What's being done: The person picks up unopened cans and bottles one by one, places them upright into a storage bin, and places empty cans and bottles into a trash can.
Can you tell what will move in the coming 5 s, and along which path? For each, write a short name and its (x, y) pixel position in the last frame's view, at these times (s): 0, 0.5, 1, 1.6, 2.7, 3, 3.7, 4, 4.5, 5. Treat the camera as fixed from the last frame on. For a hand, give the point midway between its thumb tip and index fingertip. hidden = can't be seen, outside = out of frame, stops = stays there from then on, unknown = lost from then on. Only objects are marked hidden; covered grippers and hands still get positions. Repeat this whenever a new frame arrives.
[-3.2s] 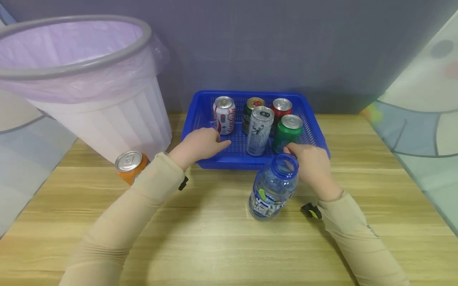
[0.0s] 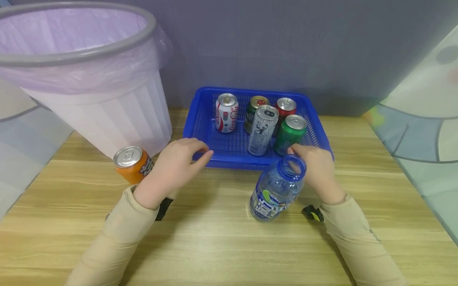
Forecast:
left hand: (208, 154) (186, 152) (146, 146) (131, 153) (135, 164) stops

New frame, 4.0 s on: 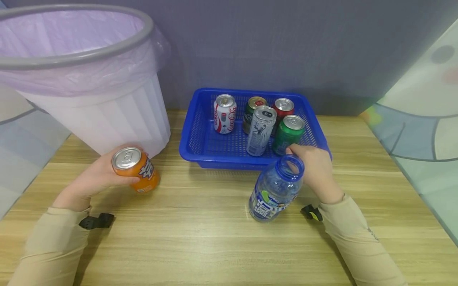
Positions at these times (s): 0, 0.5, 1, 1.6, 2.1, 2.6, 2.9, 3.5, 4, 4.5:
orange soda can: (137, 169) (136, 170) (135, 168) (135, 167) (139, 171) (145, 173) (150, 174) (166, 172) (183, 174) (195, 174)
left hand: (135, 167) (135, 167) (134, 166) (137, 167) (144, 170) (151, 172) (156, 172) (173, 170) (189, 173) (202, 171)

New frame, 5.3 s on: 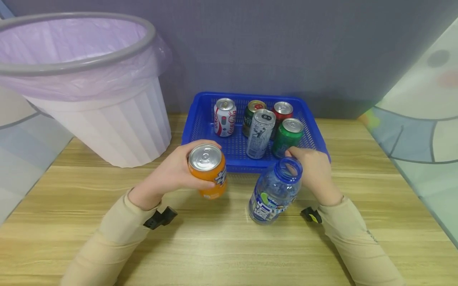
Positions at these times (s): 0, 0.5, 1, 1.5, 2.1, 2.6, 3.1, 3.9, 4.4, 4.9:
orange soda can: (209, 171) (215, 170) (213, 163) (206, 143) (208, 131) (213, 135) (218, 135) (223, 137) stops
left hand: (215, 169) (222, 168) (219, 158) (210, 134) (209, 118) (216, 126) (223, 127) (228, 131) stops

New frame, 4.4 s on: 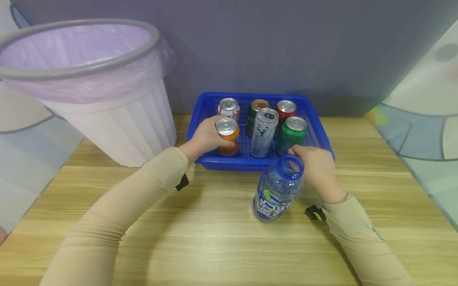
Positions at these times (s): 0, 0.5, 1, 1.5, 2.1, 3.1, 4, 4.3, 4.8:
left hand: (232, 133) (232, 134) (233, 132) (233, 130) (234, 129) (231, 123) (222, 123) (227, 136) (229, 154)

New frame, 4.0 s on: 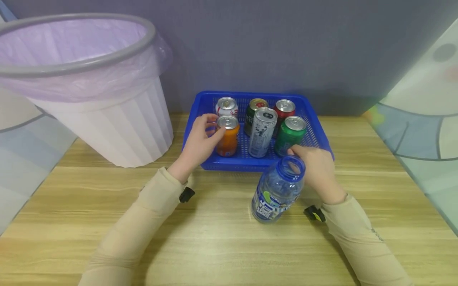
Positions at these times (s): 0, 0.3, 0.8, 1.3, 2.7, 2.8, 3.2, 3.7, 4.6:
left hand: (220, 122) (225, 136) (227, 155) (223, 159) (200, 139) (192, 130) (115, 72) (90, 50) (93, 48)

